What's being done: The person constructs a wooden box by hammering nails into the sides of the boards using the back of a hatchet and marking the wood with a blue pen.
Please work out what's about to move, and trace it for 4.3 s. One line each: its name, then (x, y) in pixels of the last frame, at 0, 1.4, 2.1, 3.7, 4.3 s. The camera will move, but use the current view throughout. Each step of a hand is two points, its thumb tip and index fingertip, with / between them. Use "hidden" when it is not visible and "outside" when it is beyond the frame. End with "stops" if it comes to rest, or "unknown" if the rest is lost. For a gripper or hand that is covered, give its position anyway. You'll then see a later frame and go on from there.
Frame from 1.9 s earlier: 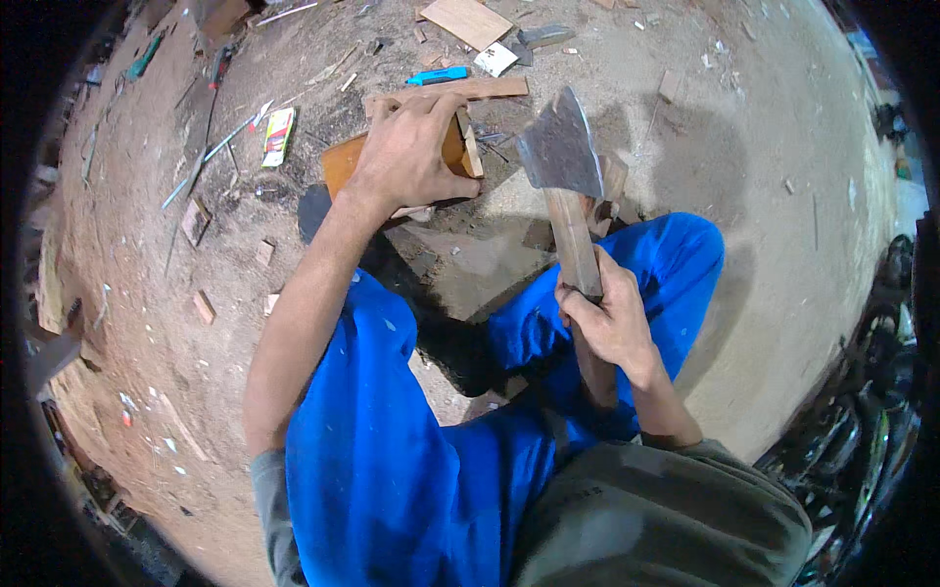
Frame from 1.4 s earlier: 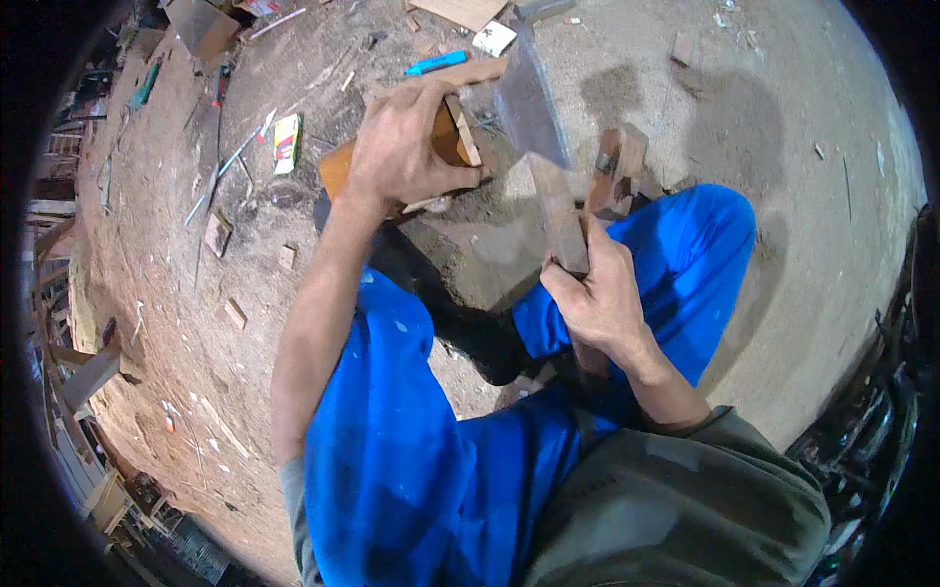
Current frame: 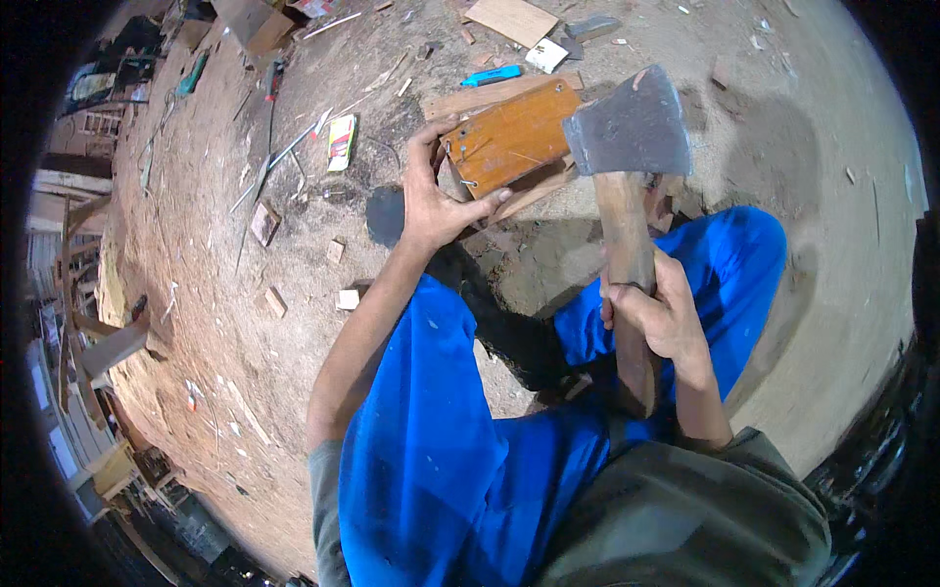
hatchet with wooden handle: (623, 208) (547, 237) (544, 237) (571, 229) (594, 226)
orange-brown varnished wooden box: (510, 141) (505, 164) (509, 163) (512, 163) (529, 159)
left hand: (506, 193)/(451, 123) (503, 217)/(459, 144) (501, 218)/(461, 144) (511, 210)/(473, 139) (516, 207)/(481, 138)
right hand: (614, 290)/(604, 266) (553, 302)/(532, 287) (558, 302)/(552, 296) (557, 301)/(565, 274) (560, 317)/(578, 279)

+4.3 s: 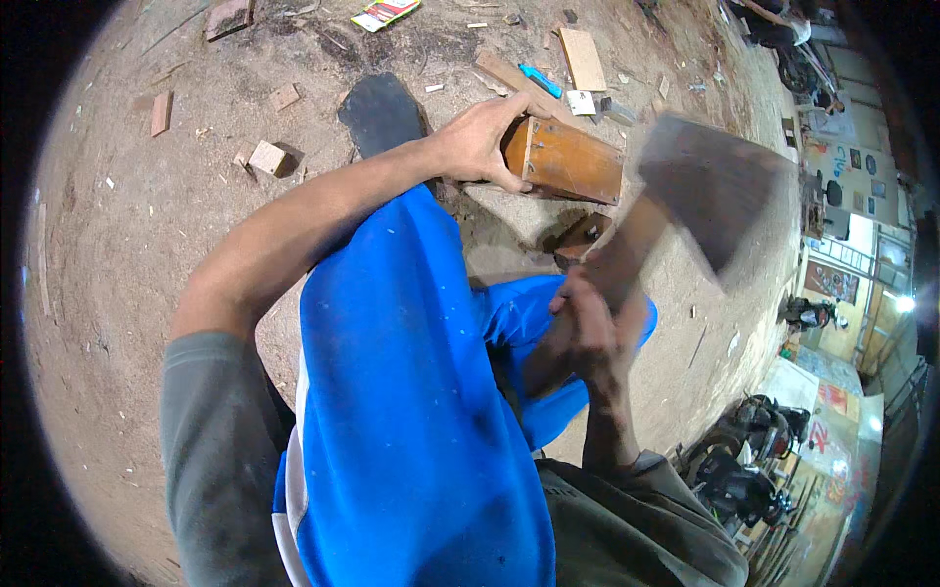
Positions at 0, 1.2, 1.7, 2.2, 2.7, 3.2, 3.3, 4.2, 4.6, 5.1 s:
hatchet with wooden handle: (639, 238) (600, 226) (551, 226) (643, 266) (643, 237) (655, 245) (659, 245) (677, 224) stops
orange-brown varnished wooden box: (566, 160) (557, 158) (567, 161) (573, 150) (519, 86) (520, 94) (523, 94) (544, 105) (520, 96) (516, 88)
left hand: (525, 183)/(539, 117) (518, 185)/(532, 117) (515, 184)/(528, 114) (540, 177)/(557, 101) (543, 115)/(543, 54) (535, 137)/(547, 62) (529, 137)/(552, 58) (510, 127)/(536, 49) (493, 128)/(518, 26) (479, 118)/(495, 46)
right hand: (576, 286)/(580, 266) (565, 288)/(562, 276) (540, 282)/(558, 271) (628, 303)/(627, 301) (649, 221)/(633, 221) (668, 235)/(657, 213) (674, 239)/(668, 215) (533, 142)/(588, 83) (521, 133)/(525, 55) (512, 119)/(501, 55)

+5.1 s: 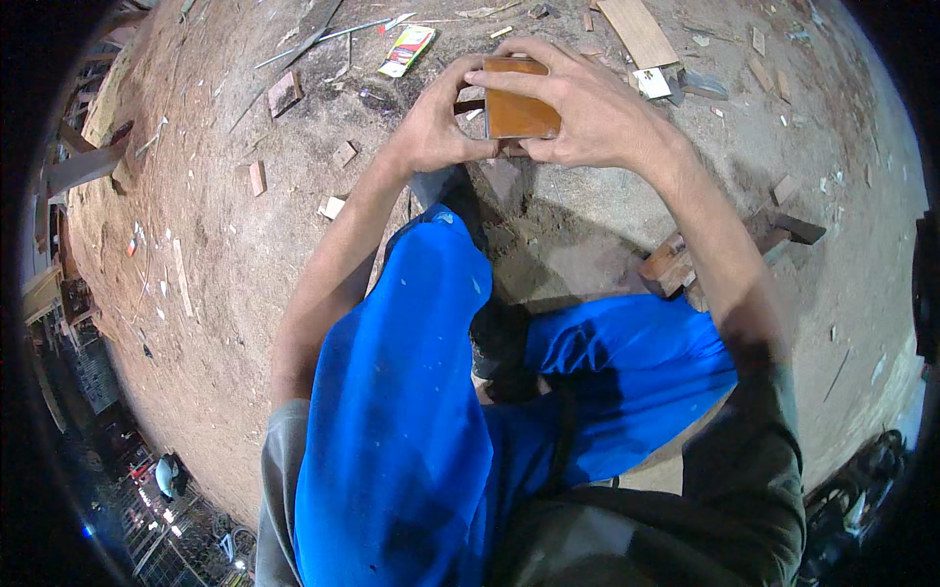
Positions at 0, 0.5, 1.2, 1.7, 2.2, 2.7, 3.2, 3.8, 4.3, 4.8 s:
orange-brown varnished wooden box: (526, 100) (538, 102) (550, 102) (549, 109) (558, 103) (571, 112) (561, 115) (560, 116) (558, 117) (556, 123)
right hand: (532, 137)/(479, 75) (518, 149)/(481, 84) (500, 143)/(480, 86) (504, 134)/(488, 77) (507, 147)/(527, 59) (501, 98)/(535, 61) (488, 99)/(521, 72) (484, 91)/(512, 69) stops

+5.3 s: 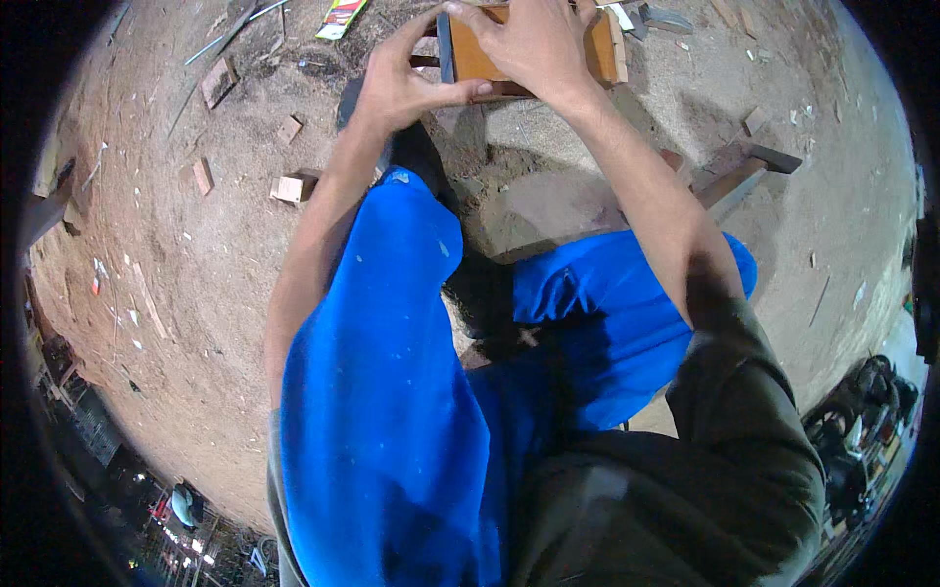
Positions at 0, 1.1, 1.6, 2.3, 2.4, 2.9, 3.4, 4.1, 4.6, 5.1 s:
orange-brown varnished wooden box: (526, 50) (500, 51) (490, 40) (496, 30) (504, 32) (485, 41) (473, 33) (480, 30) (483, 29) (461, 41)
small metal nail: hidden hidden hidden hidden hidden hidden hidden (659, 0) outside outside
left hand: (484, 93)/(446, 18) (511, 80)/(519, 6) (513, 68)/outside (509, 68)/outside (517, 66)/outside (528, 69)/outside (529, 73)/outside (531, 70)/outside (540, 72)/outside (510, 77)/(484, 3)
right hand: (455, 7)/outside (533, 57)/(529, 25) (508, 48)/(532, 20) (519, 32)/(526, 6) (526, 31)/(526, 10) (551, 92)/(557, 83) (556, 105)/(557, 89) outside outside outside

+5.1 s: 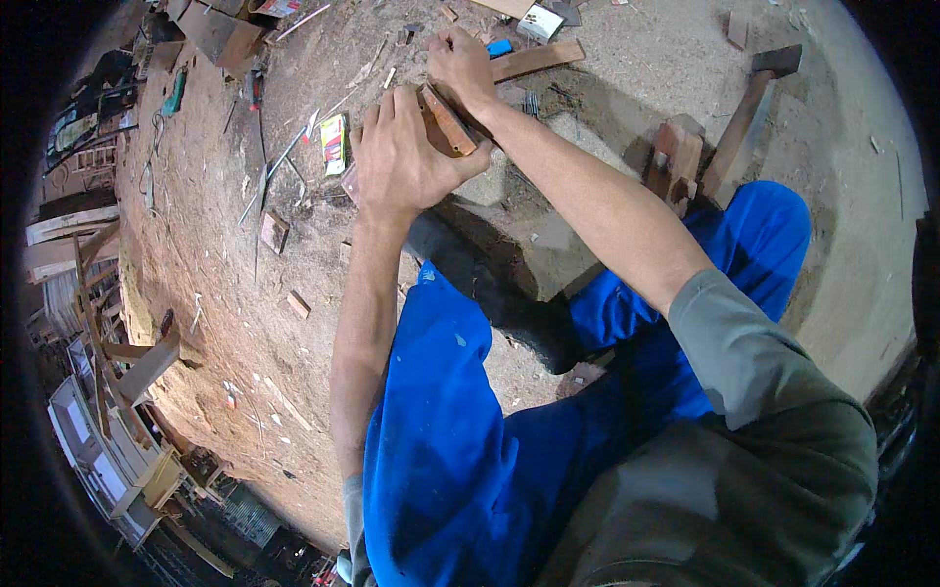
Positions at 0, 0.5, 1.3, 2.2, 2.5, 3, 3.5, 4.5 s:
hatchet with wooden handle: (742, 114) (742, 114) (742, 114) (742, 114) (742, 114) (742, 114) (742, 114) (740, 139)
small metal nail: (441, 9) (420, 17) (417, 74) (421, 76) (424, 78) (416, 78) (418, 83) (446, 73)
left hand: (478, 148)/(417, 98) (480, 143)/(422, 88) (493, 134)/(427, 81) (434, 83)/(414, 65) (435, 81)/(421, 79) (434, 82)/(423, 84) (437, 83)/(424, 84) (445, 82)/(430, 91)
right hand: (424, 37)/(432, 45) (421, 29)/(423, 19) (429, 76)/(425, 64) (430, 81)/(423, 70) (425, 79)/(423, 67) (423, 84)/(421, 74) (425, 82)/(419, 72) (704, 55)/(735, 39)

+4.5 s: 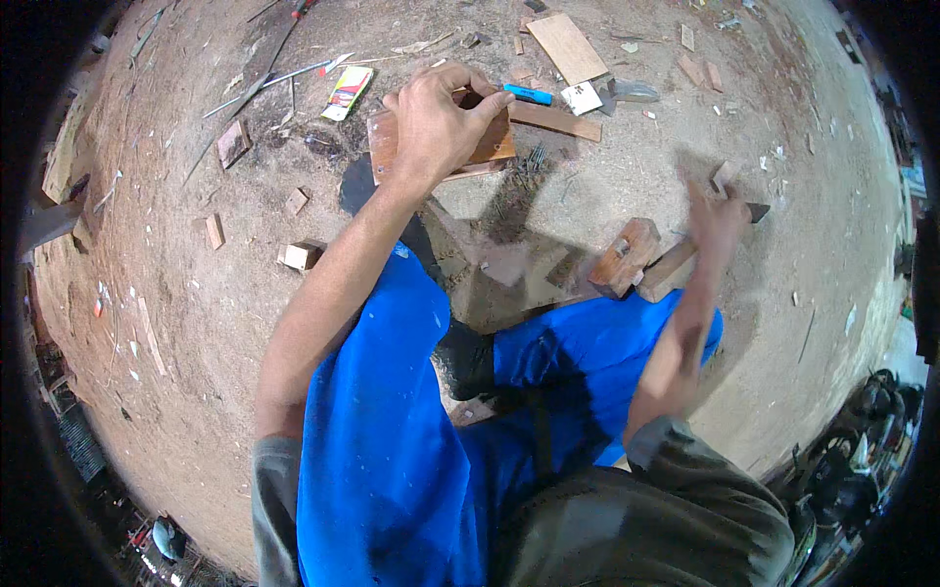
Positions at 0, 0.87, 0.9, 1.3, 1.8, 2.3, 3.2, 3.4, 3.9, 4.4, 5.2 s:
hatchet with wooden handle: (687, 252) (694, 212) (687, 206) (572, 132) (558, 146) (551, 147) (558, 139) (557, 106) (511, 66) (519, 68) (517, 153)
orange-brown varnished wooden box: (442, 142) (444, 137) (445, 137) (450, 137) (447, 136) (450, 138) (445, 137) (447, 136) (452, 133) (455, 136) (467, 141)
left hand: (503, 100)/(482, 99) (508, 102)/(487, 98) (508, 101)/(488, 99) (511, 102)/(496, 100) (513, 103)/(494, 101) (515, 101)/(497, 99) (512, 119)/(494, 92) (512, 123)/(497, 96) (527, 165)/(499, 90) (517, 159)/(494, 86) (516, 163)/(498, 90)
right hand: (688, 181)/(717, 180) (679, 233)/(684, 221) (674, 233)/(679, 219) (596, 199)/(613, 152) (593, 195)/(608, 155) (590, 195)/(600, 150) (605, 188)/(616, 141) (602, 160)/(620, 111) (608, 134)/(625, 73) (624, 130)/(641, 105) (592, 174)/(614, 146)

